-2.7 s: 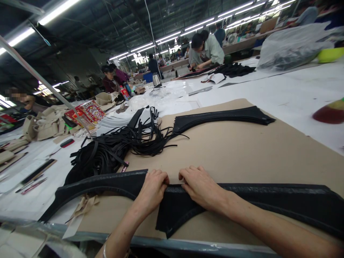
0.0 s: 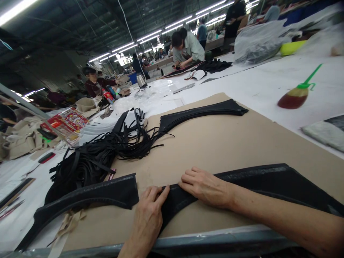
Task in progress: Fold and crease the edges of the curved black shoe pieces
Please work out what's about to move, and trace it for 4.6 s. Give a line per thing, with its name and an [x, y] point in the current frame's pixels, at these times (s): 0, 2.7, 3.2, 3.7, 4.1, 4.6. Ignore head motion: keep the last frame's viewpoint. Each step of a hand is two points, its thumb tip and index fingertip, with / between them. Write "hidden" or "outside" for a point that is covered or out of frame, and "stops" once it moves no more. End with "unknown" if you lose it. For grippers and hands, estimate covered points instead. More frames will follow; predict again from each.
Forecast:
curved black shoe piece: [226, 183] [214, 185] [225, 185] [233, 183] [226, 182] [225, 183]
left hand: [157, 199]/[170, 186] [187, 196]/[203, 183] [207, 193]/[213, 180] [223, 190]/[228, 178] [218, 188]/[232, 176] [223, 186]/[236, 175]
right hand: [186, 189]/[187, 191] [231, 183]/[227, 181] [241, 179]/[226, 180] [245, 178]/[230, 177] [256, 180]/[244, 176] [269, 179]/[255, 175]

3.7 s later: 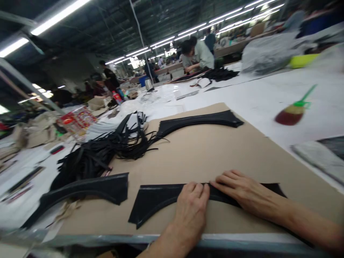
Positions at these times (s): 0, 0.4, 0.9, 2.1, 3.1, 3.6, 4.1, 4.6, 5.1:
curved black shoe piece: [212, 193] [206, 191] [205, 192] [208, 194] [205, 194] [205, 194] [217, 194] [225, 193] [226, 193]
left hand: [201, 198]/[208, 188] [198, 196]/[213, 185] [203, 195]/[217, 186] [222, 194]/[241, 185] [231, 197]/[249, 188] [229, 196]/[249, 186] [272, 191]/[274, 190] [269, 185]/[271, 189] [273, 187]/[276, 190]
right hand: [224, 189]/[210, 187] [234, 192]/[224, 187] [245, 192]/[234, 187] [274, 199]/[255, 188] [300, 202]/[273, 186] [290, 194]/[278, 181] [293, 197]/[283, 180] [293, 197]/[285, 180] [294, 198]/[290, 189]

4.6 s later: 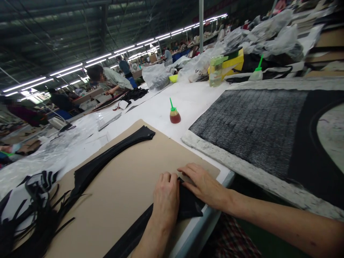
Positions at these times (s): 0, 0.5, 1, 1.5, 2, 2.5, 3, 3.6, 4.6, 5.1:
curved black shoe piece: [144, 222] [144, 222] [141, 225] [134, 235] [133, 236] [128, 242] [132, 237] [129, 244] [123, 253] [123, 254]
left hand: [174, 181]/[177, 182] [176, 181]/[179, 182] [175, 197]/[181, 182] [156, 197]/[165, 186] [160, 210]/[164, 193] [163, 208]/[162, 193] [162, 210]/[162, 193] [159, 205]/[162, 199] [164, 201]/[168, 204] [165, 205]/[171, 207]
right hand: [185, 182]/[177, 172] [185, 182]/[181, 178] [186, 181]/[177, 183] [187, 185]/[177, 186] [187, 179]/[171, 179] [188, 185]/[174, 186] [181, 189]/[167, 189] [172, 193]/[170, 191] [176, 199]/[168, 190] [173, 196]/[174, 199]

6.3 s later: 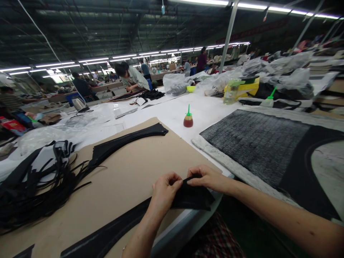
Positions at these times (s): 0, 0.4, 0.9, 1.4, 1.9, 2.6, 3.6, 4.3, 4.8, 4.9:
curved black shoe piece: [142, 211] [142, 213] [145, 210] [147, 208] [146, 209] [147, 211] [150, 210] [154, 206] stops

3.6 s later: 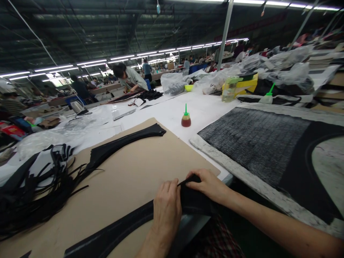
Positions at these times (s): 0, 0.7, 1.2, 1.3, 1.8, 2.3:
left hand: [176, 187]/[180, 182] [176, 199]/[183, 186] [177, 198]/[184, 186] [177, 198]/[184, 186] [175, 199]/[183, 184] [175, 201]/[183, 185]
right hand: [189, 184]/[187, 182] [191, 183]/[186, 181] [187, 181]/[187, 183] [187, 180]/[186, 183] [192, 181]/[184, 182] [200, 185]/[183, 182]

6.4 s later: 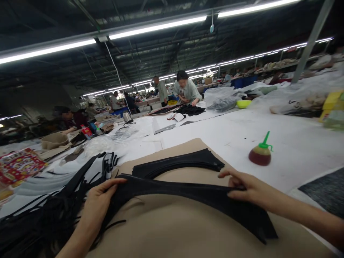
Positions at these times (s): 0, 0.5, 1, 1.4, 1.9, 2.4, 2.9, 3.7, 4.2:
curved black shoe piece: [183, 191] [170, 163] [174, 160] [176, 158] [176, 159] [180, 159] [248, 180] stops
right hand: [231, 191]/[221, 181] [197, 148]/[197, 146] [199, 146]/[195, 147] [199, 143]/[195, 144] [201, 147]/[196, 149] [206, 151]/[198, 148] outside unknown

